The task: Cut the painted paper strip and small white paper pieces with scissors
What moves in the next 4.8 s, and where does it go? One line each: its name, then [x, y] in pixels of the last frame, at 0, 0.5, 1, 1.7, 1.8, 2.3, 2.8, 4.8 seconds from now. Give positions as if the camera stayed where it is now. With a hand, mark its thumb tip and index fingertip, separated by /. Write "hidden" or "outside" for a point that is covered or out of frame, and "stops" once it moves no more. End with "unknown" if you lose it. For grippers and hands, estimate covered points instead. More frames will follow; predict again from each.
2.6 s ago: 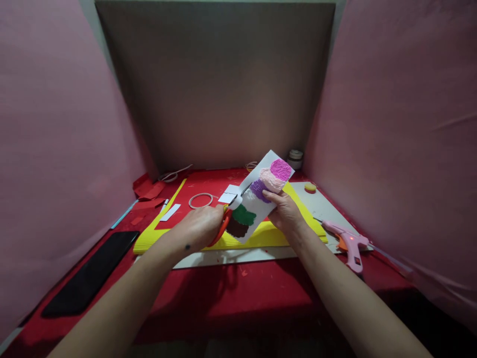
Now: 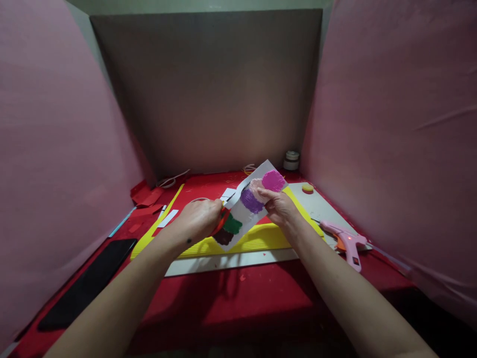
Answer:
orange and yellow scissors: [224, 208] [225, 207] [227, 208] [232, 195] [232, 194] [233, 194] [232, 186] [214, 182]
white card with colored patches: [250, 203] [248, 203] [246, 209] [248, 207] [248, 206] [248, 207] [245, 202] [277, 186]
left hand: [217, 217]/[217, 216] [216, 215]/[217, 212] [223, 217]/[220, 217] [229, 210]/[222, 212] [231, 209]/[223, 211] [231, 209]/[225, 211] [228, 201]/[224, 201] [222, 191]/[218, 191]
right hand: [257, 190]/[257, 183] [256, 190]/[255, 184] [256, 187]/[256, 182] [256, 183]/[257, 177] [256, 182]/[257, 176] [261, 174]/[262, 173] [254, 166]/[258, 165] [292, 161]/[293, 155]

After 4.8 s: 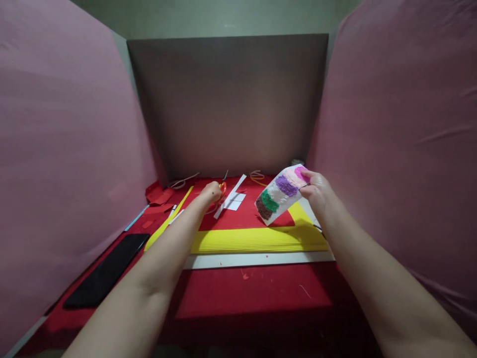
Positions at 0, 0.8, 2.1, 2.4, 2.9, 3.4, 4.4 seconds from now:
orange and yellow scissors: [223, 185] [224, 188] [235, 218] [235, 219] [237, 218] [235, 219] [233, 220]
white card with colored patches: [282, 192] [269, 178] [275, 197] [276, 198] [277, 198] [271, 201] [262, 204]
left hand: [230, 194]/[226, 193] [238, 181]/[234, 186] [231, 233]/[226, 232] [234, 232]/[227, 233] [234, 231]/[228, 233] [232, 228]/[225, 231] [225, 231]/[225, 229]
right hand: [297, 169]/[297, 163] [317, 184]/[312, 176] [280, 186]/[281, 180] [280, 188]/[280, 181] [280, 189]/[281, 181] [279, 189]/[280, 183] [268, 191]/[271, 184]

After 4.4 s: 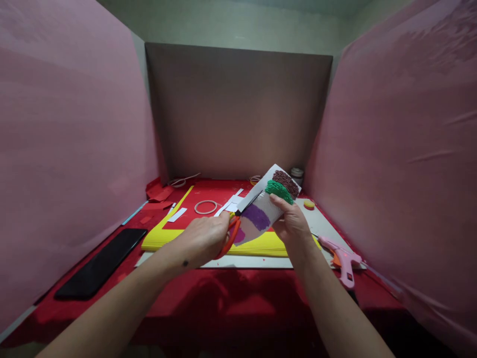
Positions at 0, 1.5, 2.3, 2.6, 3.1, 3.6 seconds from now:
white card with colored patches: [264, 207] [261, 213] [261, 215] [260, 209] [260, 218] [262, 220]
left hand: [227, 231]/[226, 229] [231, 230]/[226, 231] [228, 226]/[224, 229] [234, 224]/[230, 228] [228, 232]/[227, 230] [230, 236]/[231, 233]
right hand: [271, 195]/[274, 188] [273, 199]/[275, 192] [282, 197]/[281, 189] [276, 201]/[277, 191] [276, 208]/[270, 206] [261, 215]/[262, 205]

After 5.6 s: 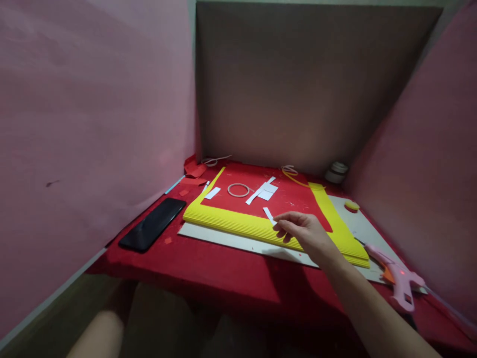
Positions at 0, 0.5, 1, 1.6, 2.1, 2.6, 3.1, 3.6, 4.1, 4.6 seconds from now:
orange and yellow scissors: hidden hidden [188, 200] [213, 182] [202, 176] [190, 169] [240, 165] [267, 192] [261, 185] [266, 192]
long white paper strip: [260, 190] [260, 190] [263, 195] [256, 161] [217, 178] [180, 182] [180, 182] hidden hidden hidden
pair of white paper rectangles: [267, 191] [267, 191] [265, 194] [256, 165] [221, 178] [195, 186] stops
narrow white paper strip: [271, 217] [271, 219] [271, 219] [271, 219] [271, 219] [271, 219] [266, 215] [267, 216] [276, 203] [287, 195]
right hand: [278, 221]/[274, 222] [272, 193]/[266, 189] [270, 196]/[260, 189] [251, 162]/[252, 160] [217, 174]/[217, 173] [232, 176]/[232, 176] [266, 222]/[269, 221] [266, 220]/[269, 215] [276, 204]/[277, 210] [286, 197]/[287, 200]

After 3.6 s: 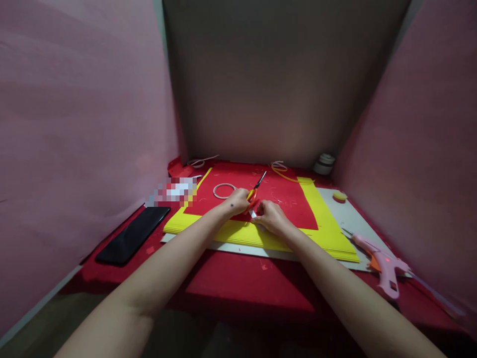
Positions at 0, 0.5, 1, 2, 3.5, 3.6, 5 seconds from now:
orange and yellow scissors: [254, 191] [245, 185] [250, 192] [253, 206] [230, 282] [231, 297] [258, 311]
narrow white paper strip: [254, 216] [261, 202] [271, 193] [273, 190] [261, 252] [262, 268] [298, 293]
left hand: [252, 211]/[250, 208] [260, 196]/[251, 192] [253, 206]/[247, 205] [250, 217]/[242, 218] [224, 303]/[216, 308] [225, 320]/[219, 324] outside
right hand: [254, 220]/[258, 214] [261, 203]/[263, 208] [271, 195]/[272, 198] [274, 192]/[275, 196] [262, 250]/[260, 258] [263, 262]/[261, 271] [299, 292]/[289, 304]

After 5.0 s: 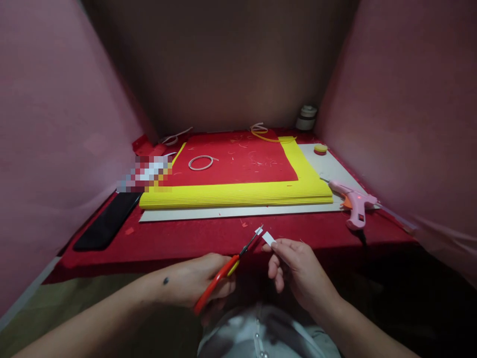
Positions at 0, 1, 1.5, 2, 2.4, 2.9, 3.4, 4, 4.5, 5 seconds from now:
orange and yellow scissors: [233, 262] [241, 269] [240, 268] [236, 264] [232, 261] [243, 213] [106, 134] [210, 185] [208, 196] [208, 196]
narrow white paper strip: [271, 241] [267, 244] [268, 243] [278, 245] [277, 241] [257, 253] [137, 156] hidden hidden hidden
tiny white paper square: hidden hidden hidden [266, 240] [266, 240] [266, 240] [266, 240] hidden hidden [288, 218]
left hand: [241, 294]/[231, 302] [233, 295]/[232, 295] [241, 290]/[235, 295] [236, 293]/[220, 304] [233, 283]/[220, 291] [258, 250]/[247, 237] [144, 152]/[141, 162] [212, 199]/[201, 201] [254, 229]/[254, 227] [260, 227]/[258, 228]
right hand: [272, 240]/[264, 251] [268, 242]/[265, 258] [268, 241]/[262, 253] [276, 242]/[268, 250] [277, 238]/[267, 243] [250, 251]/[249, 267] [283, 232]/[279, 229] [277, 254]/[265, 247] [288, 220]/[282, 216] [289, 218]/[284, 213]

